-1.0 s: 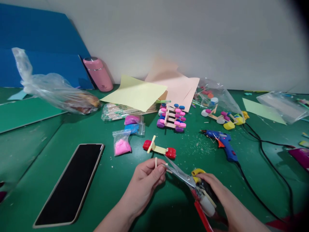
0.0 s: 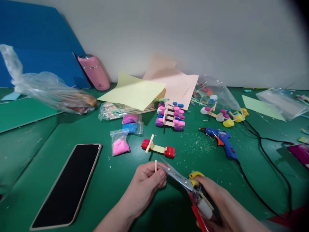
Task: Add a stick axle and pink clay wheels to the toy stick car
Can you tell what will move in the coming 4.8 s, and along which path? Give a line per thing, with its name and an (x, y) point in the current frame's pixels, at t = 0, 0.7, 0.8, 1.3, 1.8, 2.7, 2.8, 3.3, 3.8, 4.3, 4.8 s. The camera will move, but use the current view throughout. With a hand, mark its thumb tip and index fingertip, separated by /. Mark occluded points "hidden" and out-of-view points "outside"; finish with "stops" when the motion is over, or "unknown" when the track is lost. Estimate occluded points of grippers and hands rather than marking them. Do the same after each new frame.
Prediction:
scissors with red and yellow handles: (196, 193) (195, 192) (195, 192) (197, 194) (201, 189) (198, 192) (198, 191) (198, 192) (200, 186) (207, 165) (209, 165)
short wooden stick piece: hidden hidden hidden (169, 173) hidden hidden hidden hidden (168, 174) (167, 169) (170, 165)
longer wooden stick: (156, 168) (156, 168) (156, 168) (157, 169) (162, 171) hidden hidden hidden hidden (157, 164) (159, 162)
left hand: (167, 170)/(170, 175) (167, 169)/(170, 174) (167, 170)/(169, 176) (169, 169)/(170, 178) (171, 171)/(174, 183) (166, 173)/(176, 170) (167, 174)/(176, 169) (166, 174)/(176, 171) (168, 175)/(177, 169) (166, 165)/(172, 158) (163, 161)/(172, 160)
right hand: (201, 211)/(187, 185) (200, 208)/(187, 187) (200, 209)/(187, 187) (200, 207)/(191, 190) (206, 210)/(196, 180) (201, 206)/(194, 196) (200, 205)/(192, 194) (198, 208)/(192, 196) (201, 194)/(196, 185) (206, 171)/(203, 161) (173, 159)/(171, 165)

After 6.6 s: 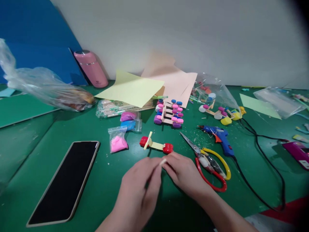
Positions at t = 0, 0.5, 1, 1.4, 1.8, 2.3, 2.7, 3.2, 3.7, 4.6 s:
short wooden stick piece: hidden (165, 163) (166, 163) (166, 163) (167, 163) (169, 166) (169, 166) (167, 162) (173, 160) (164, 159)
longer wooden stick: (163, 162) (165, 170) (168, 178) (154, 158) (156, 159) (155, 159) (154, 159) (154, 159) (163, 153) (162, 161)
right hand: (165, 165)/(161, 165) (168, 163)/(163, 161) (167, 166)/(164, 164) (166, 165)/(167, 169) (171, 163)/(167, 166) (174, 168)/(168, 166) (175, 168)/(168, 168) (169, 163)/(169, 168) (172, 159)/(172, 157) (163, 160)/(164, 165)

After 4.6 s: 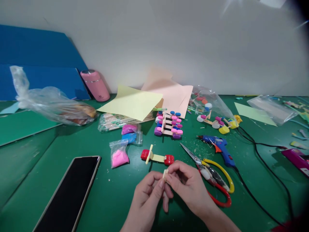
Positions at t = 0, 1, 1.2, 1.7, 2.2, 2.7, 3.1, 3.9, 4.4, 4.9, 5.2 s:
scissors with red and yellow handles: (208, 173) (208, 173) (208, 173) (208, 173) (208, 173) (208, 173) (208, 173) (216, 175) (203, 195) (196, 197) (195, 198)
short wooden stick piece: (166, 174) (170, 178) (171, 179) (169, 179) (169, 179) (175, 172) (172, 177) stops
longer wooden stick: (164, 176) (164, 181) (166, 190) (167, 181) (167, 179) (165, 173) (160, 170) (162, 169) (162, 174) (167, 179) (168, 180)
left hand: (167, 179)/(170, 185) (169, 180)/(170, 189) (169, 179)/(175, 185) (170, 181)/(174, 190) (169, 179)/(174, 187) (167, 177)/(171, 184) (162, 174)/(167, 179) (162, 173)/(168, 180) (162, 177)/(167, 181) (164, 185)/(172, 191) (164, 186)/(173, 193)
right hand: (165, 175)/(167, 179) (165, 172)/(168, 181) (168, 169)/(172, 178) (167, 169)/(172, 178) (167, 168)/(172, 178) (174, 166)/(176, 173) (173, 178)/(172, 173) (223, 187)/(215, 172) (209, 221)/(198, 180) (199, 227)/(193, 180) (197, 216)/(191, 184)

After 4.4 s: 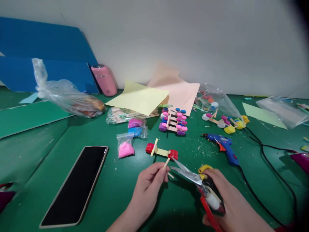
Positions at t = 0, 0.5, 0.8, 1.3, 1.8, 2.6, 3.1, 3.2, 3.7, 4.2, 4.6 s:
scissors with red and yellow handles: (205, 189) (197, 190) (196, 190) (196, 191) (195, 190) (196, 193) stops
longer wooden stick: (166, 165) (171, 170) stops
left hand: (166, 168)/(170, 172) (168, 175)/(175, 181) (168, 176)/(177, 183) (168, 177)/(179, 179) (170, 176)/(174, 179) (168, 175)/(167, 182) stops
right hand: (210, 213)/(201, 175) (199, 218)/(195, 175) (198, 208)/(194, 178) (199, 203)/(194, 185) (198, 204)/(191, 182) (197, 205)/(191, 189) (194, 209)/(189, 188) (194, 207)/(188, 185) (194, 209)/(189, 186) (196, 207)/(189, 186) (194, 209)/(190, 187)

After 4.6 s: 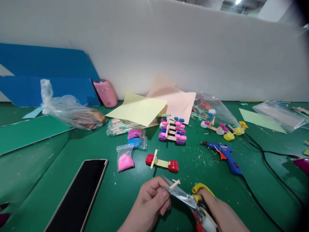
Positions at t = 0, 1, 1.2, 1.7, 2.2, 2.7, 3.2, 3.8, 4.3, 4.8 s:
scissors with red and yellow handles: (199, 209) (198, 208) (199, 211) (199, 212) (197, 210) (198, 208) (199, 209) (212, 178) (214, 182) (214, 182)
longer wooden stick: (173, 186) (173, 187) (173, 188) (172, 189) (171, 188) (172, 186) (170, 189) (179, 191) (176, 205) (174, 208)
left hand: (168, 190)/(169, 197) (167, 191)/(169, 199) (167, 192)/(170, 200) (166, 194)/(169, 202) (165, 191)/(168, 200) (165, 188)/(169, 197) (163, 190)/(167, 201) (178, 194)/(178, 206) (166, 210)/(170, 210) (160, 213)/(167, 214)
right hand: (199, 226)/(193, 201) (200, 225)/(191, 198) (199, 231)/(193, 204) (199, 230)/(192, 206) (201, 225)/(190, 196) (200, 224)/(191, 199) (200, 223)/(193, 199) (206, 198)/(201, 181) (181, 218)/(180, 212) (180, 219)/(178, 216)

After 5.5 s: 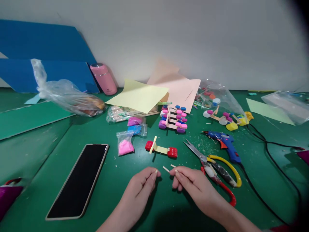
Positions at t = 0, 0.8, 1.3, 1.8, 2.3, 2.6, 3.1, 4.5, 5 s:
scissors with red and yellow handles: (211, 168) (211, 168) (211, 168) (211, 168) (213, 169) (212, 169) (199, 184) (198, 195) (199, 197)
longer wooden stick: (156, 173) (156, 171) (150, 166) (146, 167) stops
wooden stick segment: (176, 172) (174, 170) (173, 169) (170, 187) (175, 174) (171, 169) (167, 167) hidden hidden
left hand: (159, 174)/(162, 180) (158, 171)/(160, 180) (150, 167)/(150, 170) (169, 190)/(173, 203) (179, 174)/(180, 184) (172, 169)/(175, 173) (168, 167)/(171, 172) (168, 173)/(172, 180) (168, 175)/(171, 184)
right hand: (177, 172)/(172, 181) (171, 168)/(167, 173) (171, 169)/(164, 171) (171, 186)/(165, 186) (218, 178)/(216, 162) (221, 183)/(216, 163) (207, 205)/(199, 175) (198, 212)/(196, 197) (200, 211)/(198, 200)

